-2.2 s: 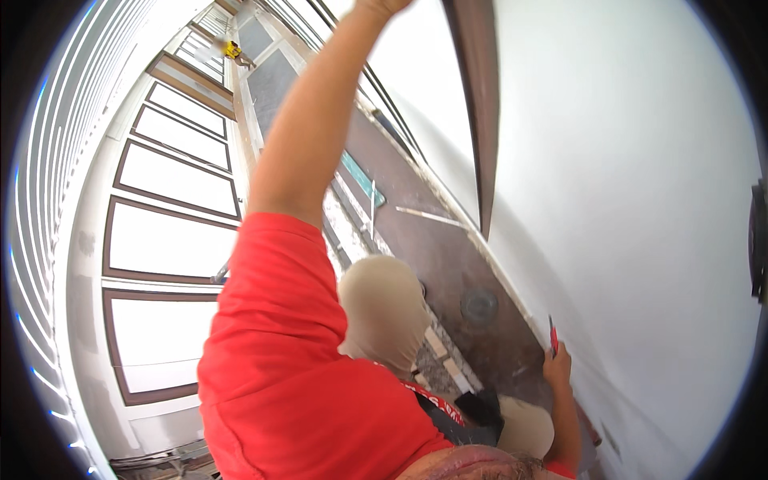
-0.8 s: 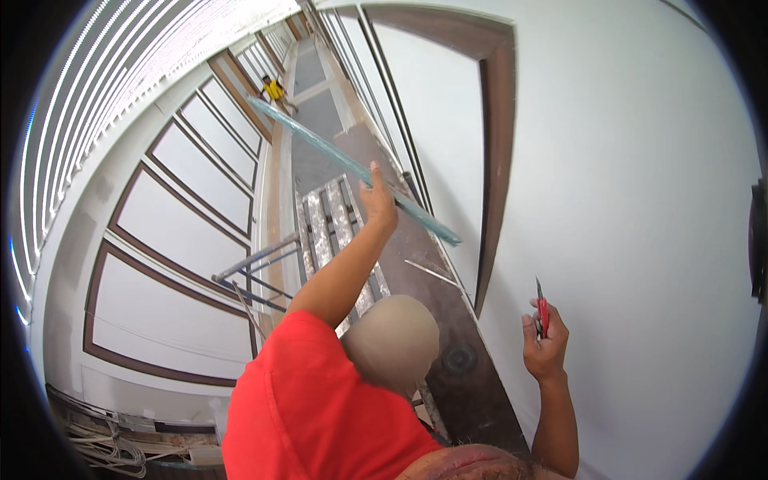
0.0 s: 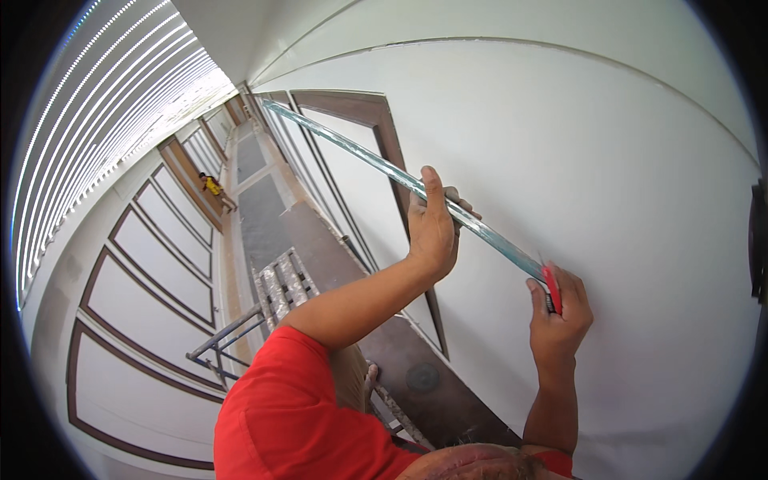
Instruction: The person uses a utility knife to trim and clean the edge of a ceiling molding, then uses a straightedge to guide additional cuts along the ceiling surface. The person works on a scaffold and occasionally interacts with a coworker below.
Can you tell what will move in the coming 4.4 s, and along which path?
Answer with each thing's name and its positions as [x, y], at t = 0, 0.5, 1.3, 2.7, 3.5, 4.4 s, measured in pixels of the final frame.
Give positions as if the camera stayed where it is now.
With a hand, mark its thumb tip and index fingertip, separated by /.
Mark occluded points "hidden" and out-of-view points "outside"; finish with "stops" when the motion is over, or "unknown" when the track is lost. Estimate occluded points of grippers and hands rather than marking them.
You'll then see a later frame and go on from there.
long teal straightedge: [414, 186] [511, 182] [537, 104] [527, 81] [528, 80] [583, 100]
red utility knife: [552, 288] [701, 344] hidden hidden hidden hidden
left hand: [427, 167]/[440, 176] [399, 141]/[414, 129] [487, 90]/[422, 85] [505, 87]/[412, 74] [499, 82]/[408, 73] [475, 76]/[396, 69]
right hand: [533, 284]/[550, 267] [667, 320]/[682, 317] unknown

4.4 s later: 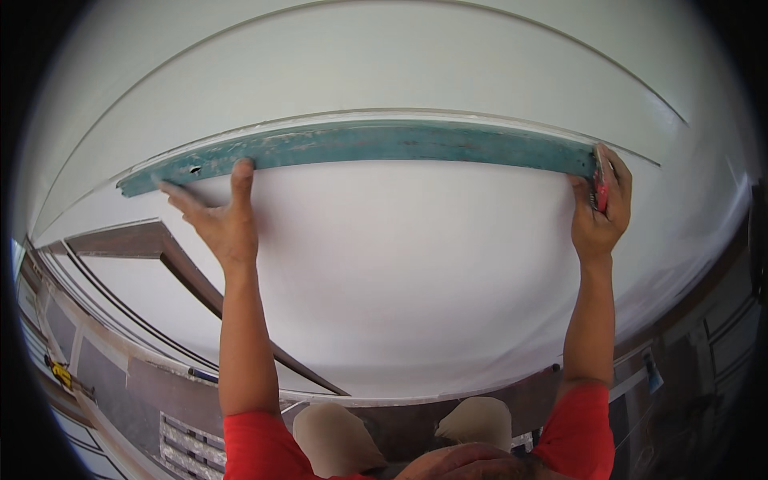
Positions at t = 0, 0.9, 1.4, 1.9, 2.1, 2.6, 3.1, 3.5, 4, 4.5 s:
long teal straightedge: [366, 140] [333, 139] [305, 137] [305, 138] [307, 138] [314, 153] [267, 159] [264, 149] hidden hidden
red utility knife: [601, 186] [608, 186] [607, 178] [610, 179] [610, 181] [612, 190] [548, 145] [165, 191] [149, 177] [143, 175]
left hand: [251, 164]/[161, 184] [268, 161]/[172, 186] [272, 154]/[173, 183] [272, 156]/[173, 183] [271, 154]/[174, 182] [278, 168]/[173, 190] [315, 180]/[182, 190] [304, 174]/[212, 173] unknown
right hand: [575, 173]/[596, 147] [584, 174]/[602, 149] [584, 167]/[599, 142] [585, 168]/[600, 142] [586, 168]/[600, 143] [592, 183]/[606, 158] [529, 202]/[531, 161] [197, 210]/[170, 171] [186, 198]/[150, 167] [179, 185]/[148, 164]

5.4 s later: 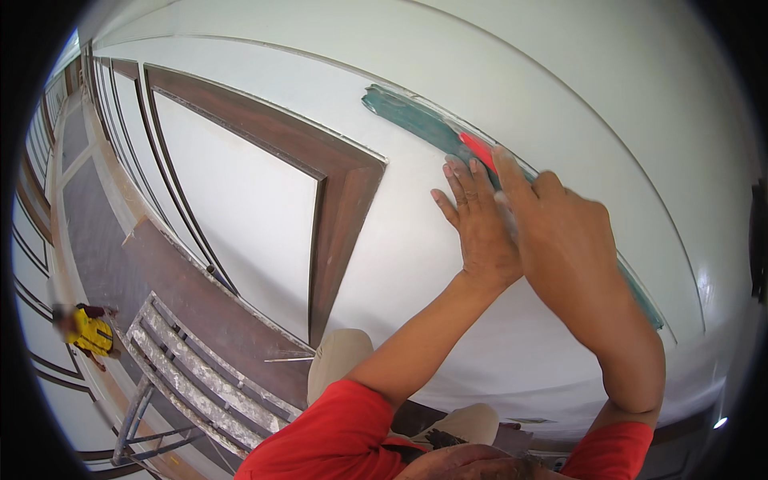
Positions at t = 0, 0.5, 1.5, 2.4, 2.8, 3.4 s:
long teal straightedge: [529, 181] [525, 182] [524, 188] [549, 227] [556, 243] [550, 245]
red utility knife: [479, 149] [485, 157] [489, 162] [594, 265] [614, 292] [636, 317]
left hand: [535, 215]/[470, 161] [526, 213]/[467, 161] [530, 212]/[465, 163] [527, 228]/[443, 158] [534, 220]/[431, 156] [516, 202]/[420, 147]
right hand: [524, 213]/[508, 153] [520, 223]/[512, 167] [534, 235]/[516, 170] [608, 317]/[616, 273] [621, 336]/[634, 297] [636, 356]/[652, 323]

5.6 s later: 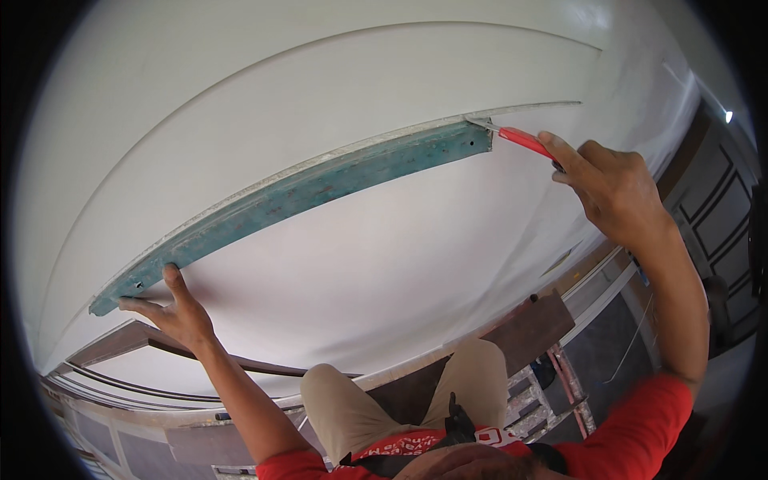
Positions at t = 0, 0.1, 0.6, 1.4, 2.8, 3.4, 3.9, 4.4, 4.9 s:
long teal straightedge: [294, 194] [291, 194] [288, 192] [224, 214] [178, 229] [177, 232] [176, 234] [176, 231] [222, 212]
red utility knife: [523, 140] [501, 143] [498, 144] [219, 233] [134, 274] [113, 297] [128, 278] [119, 298] [110, 293]
left hand: [171, 261]/[124, 302] [173, 261]/[125, 302] [174, 258]/[123, 299] [203, 243]/[133, 289] [207, 236]/[145, 271] unknown
right hand: [561, 182]/[539, 135] [548, 184]/[520, 136] [560, 178]/[529, 135] [290, 256]/[225, 226] [180, 279]/[135, 265] [154, 303]/[113, 283] [169, 286]/[127, 268] [159, 304]/[118, 289] [145, 303]/[115, 276]

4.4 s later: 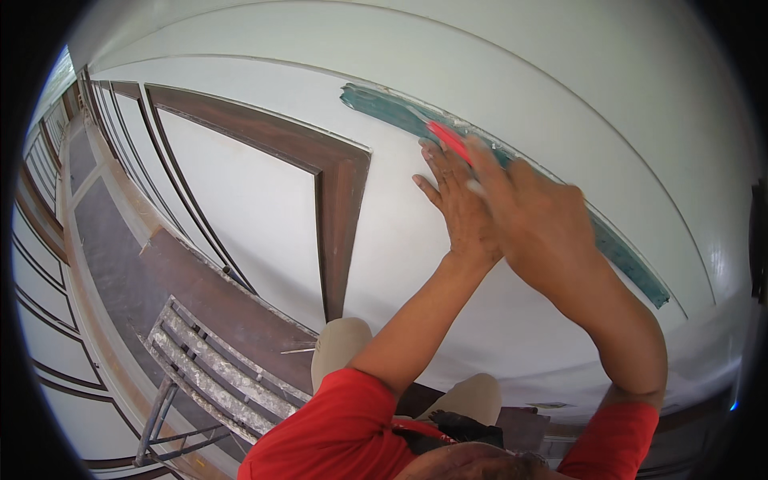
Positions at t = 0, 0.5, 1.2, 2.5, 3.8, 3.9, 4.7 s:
long teal straightedge: [506, 162] [573, 209] [535, 186] [584, 292] [286, 374] [288, 375] [265, 358]
red utility knife: [450, 140] [419, 117] [589, 218] [579, 308] [455, 125] [443, 111] [447, 102]
left hand: [519, 199]/[452, 146] [524, 200]/[457, 146] [538, 204]/[436, 143] [460, 162]/[352, 150] [263, 352]/[235, 350] [264, 352]/[235, 351] [203, 194]/[191, 161]
right hand: [495, 201]/[481, 144] [458, 174]/[454, 121] [603, 271]/[609, 224] [575, 310]/[600, 301] [473, 159]/[471, 124] [462, 144]/[461, 110] [465, 143]/[481, 110]

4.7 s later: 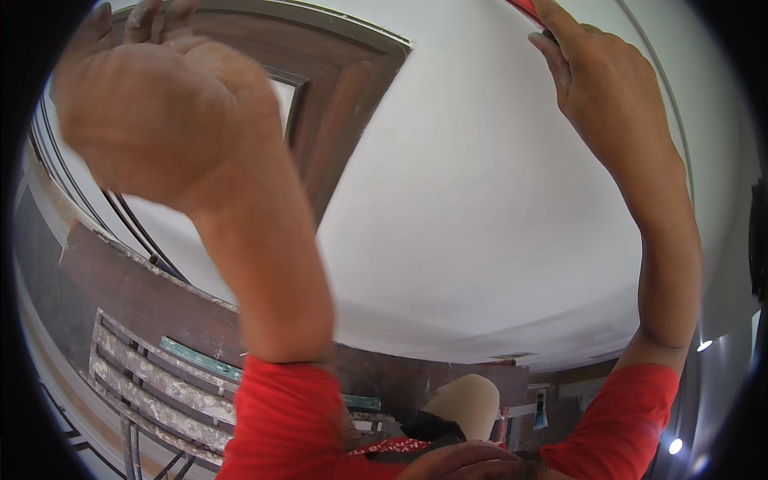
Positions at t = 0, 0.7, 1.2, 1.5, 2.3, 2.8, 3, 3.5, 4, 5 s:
red utility knife: [524, 6] [624, 127] outside outside outside [527, 7] [553, 22] outside [578, 54] outside
left hand: [117, 86]/[109, 52] [77, 167]/[94, 126] [112, 118]/[129, 80] [161, 86]/[168, 63] [266, 38]/[254, 23] [258, 37]/[249, 27] [232, 39]/[229, 32] [192, 56]/[199, 47] [182, 59]/[204, 45] [174, 67]/[183, 50]
right hand: [548, 51]/[558, 26] [630, 154]/[638, 123] [551, 29]/[563, 17] [611, 24]/[612, 12] outside [557, 47]/[557, 15] [573, 59]/[579, 35] [531, 22]/[539, 3] [600, 95]/[604, 66] [544, 35]/[552, 15]

